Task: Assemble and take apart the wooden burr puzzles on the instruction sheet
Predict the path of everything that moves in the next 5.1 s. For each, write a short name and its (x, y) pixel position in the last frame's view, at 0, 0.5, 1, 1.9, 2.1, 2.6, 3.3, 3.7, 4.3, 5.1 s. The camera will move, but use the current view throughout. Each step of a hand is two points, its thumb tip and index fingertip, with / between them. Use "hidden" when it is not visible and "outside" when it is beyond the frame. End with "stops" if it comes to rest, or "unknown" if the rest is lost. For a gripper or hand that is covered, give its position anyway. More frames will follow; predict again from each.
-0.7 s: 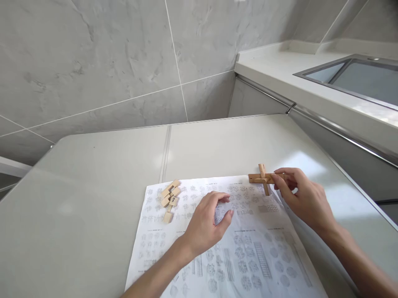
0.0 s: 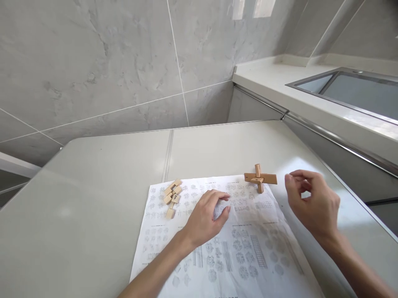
light wooden burr puzzle: (173, 196) (173, 194) (173, 196) (206, 209) (208, 209) (207, 207) (214, 205) (216, 208) (217, 212) (211, 203)
left hand: (228, 207)/(231, 200) (184, 203)/(174, 184) (179, 200)/(169, 185) (214, 223)/(208, 201) (197, 210)/(205, 187) (198, 205)/(203, 186) (215, 218)/(214, 192) (214, 223)/(218, 196) (216, 211)/(222, 201) (220, 220)/(214, 192)
right hand: (286, 178)/(289, 179) (228, 215)/(225, 223) (222, 212)/(219, 219) (220, 215)/(216, 216) (217, 221)/(216, 218) (219, 219)/(216, 213) (224, 197)/(222, 200) (223, 195)/(225, 203) (222, 197)/(223, 206) (227, 193)/(221, 197)

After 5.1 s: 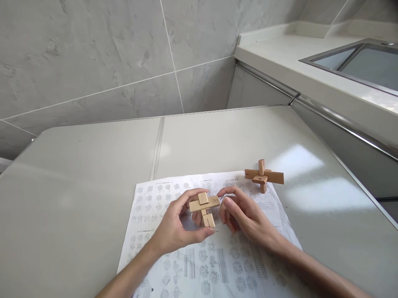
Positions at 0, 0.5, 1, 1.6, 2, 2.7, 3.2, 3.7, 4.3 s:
light wooden burr puzzle: (205, 208) (185, 186) (194, 197) (201, 208) (206, 215) (209, 217) (213, 222) (213, 222) (210, 219)
light notched wooden block: hidden (205, 212) (209, 212) (220, 215) (219, 219) (216, 218) (218, 222) (218, 223) (214, 218)
left hand: (215, 232)/(208, 196) (178, 183)/(193, 181) (204, 214)/(198, 184) (211, 236)/(205, 193) (216, 246)/(210, 197) (220, 248)/(214, 199) (222, 257)/(220, 203) (224, 258)/(222, 203) (220, 253)/(216, 201)
right hand: (224, 198)/(217, 200) (213, 222)/(207, 203) (212, 226)/(208, 201) (223, 219)/(212, 220) (221, 220)/(210, 224) (218, 219)/(207, 224) (219, 225)/(202, 222) (219, 226)/(203, 212) (216, 219)/(223, 227)

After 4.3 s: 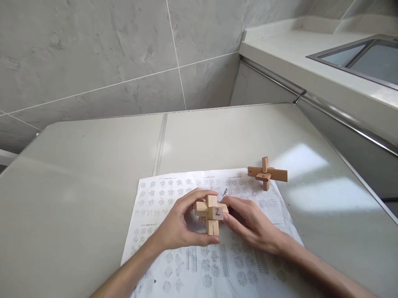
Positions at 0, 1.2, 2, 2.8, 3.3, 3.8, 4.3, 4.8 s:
light wooden burr puzzle: (212, 214) (218, 196) (242, 172) stops
left hand: (222, 247)/(219, 196) (216, 218)/(207, 179) (210, 201)/(210, 189) (210, 202)/(215, 205) stops
right hand: (218, 214)/(225, 222) (226, 193)/(234, 222) (241, 172)/(237, 186) (223, 197)/(228, 206) stops

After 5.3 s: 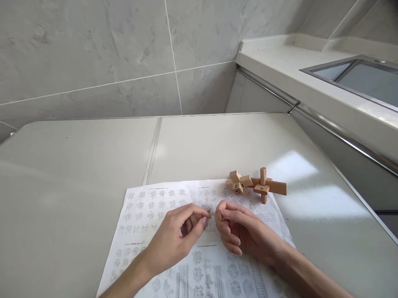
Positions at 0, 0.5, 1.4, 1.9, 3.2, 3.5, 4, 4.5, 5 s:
dark wooden cross puzzle: (264, 185) (264, 185) (266, 184) (271, 188) (185, 230) (188, 221) (180, 227) (184, 237) (183, 235)
left hand: (206, 219)/(210, 224) (207, 219)/(211, 223) (207, 219)/(211, 223) (206, 221)/(211, 225) (204, 281)/(190, 198) (200, 261)/(185, 202) (199, 271)/(185, 198) (196, 258)/(187, 201) (193, 252)/(181, 209)
right hand: (220, 210)/(225, 221) (255, 191)/(262, 218) (271, 176)/(263, 200) (256, 190)/(258, 200) unknown

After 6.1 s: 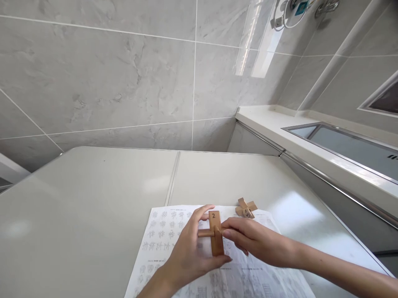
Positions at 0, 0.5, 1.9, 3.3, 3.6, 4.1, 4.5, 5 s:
dark wooden cross puzzle: (215, 233) (220, 238) (229, 246) (231, 252) (223, 242) (224, 243) (222, 237) (222, 237)
left hand: (229, 263)/(212, 207) (225, 264)/(220, 215) (236, 269)/(231, 222) (244, 288)/(232, 223) (236, 263)/(224, 219) (243, 282)/(224, 215) (238, 266)/(224, 218) (230, 272)/(223, 215)
right hand: (221, 231)/(234, 247) (227, 229)/(230, 247) (240, 235)/(219, 226) (248, 247)/(223, 228) (244, 234)/(226, 228) (231, 233)/(235, 251) (231, 234)/(237, 253) (229, 241)/(226, 262)

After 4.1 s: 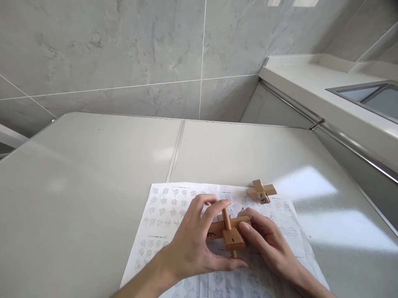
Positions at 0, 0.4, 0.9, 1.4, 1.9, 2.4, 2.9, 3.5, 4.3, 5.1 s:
dark wooden cross puzzle: (229, 231) (227, 224) (227, 223) (225, 223) (220, 221) (213, 234) (223, 216) (222, 219) (222, 240) (227, 255)
dark notched wooden slat: (231, 236) (229, 231) (229, 229) (232, 228) (230, 221) (209, 201) (167, 180) (159, 197) (166, 200) (166, 200)
left hand: (248, 274)/(232, 202) (245, 261)/(230, 203) (234, 262)/(230, 199) (244, 276)/(221, 188) (232, 247)/(225, 195) (202, 214)/(205, 176) (174, 189)/(160, 164) (160, 209)/(157, 178) (203, 232)/(200, 239) (206, 242)/(196, 261)
right hand: (239, 222)/(240, 239) (239, 222)/(243, 240) (236, 230)/(229, 248) (229, 236)/(228, 250) (226, 236)/(228, 247) (224, 245)/(233, 259) (231, 225)/(242, 247) (230, 229)/(245, 247) (233, 249)/(241, 271) (245, 273)/(230, 240)

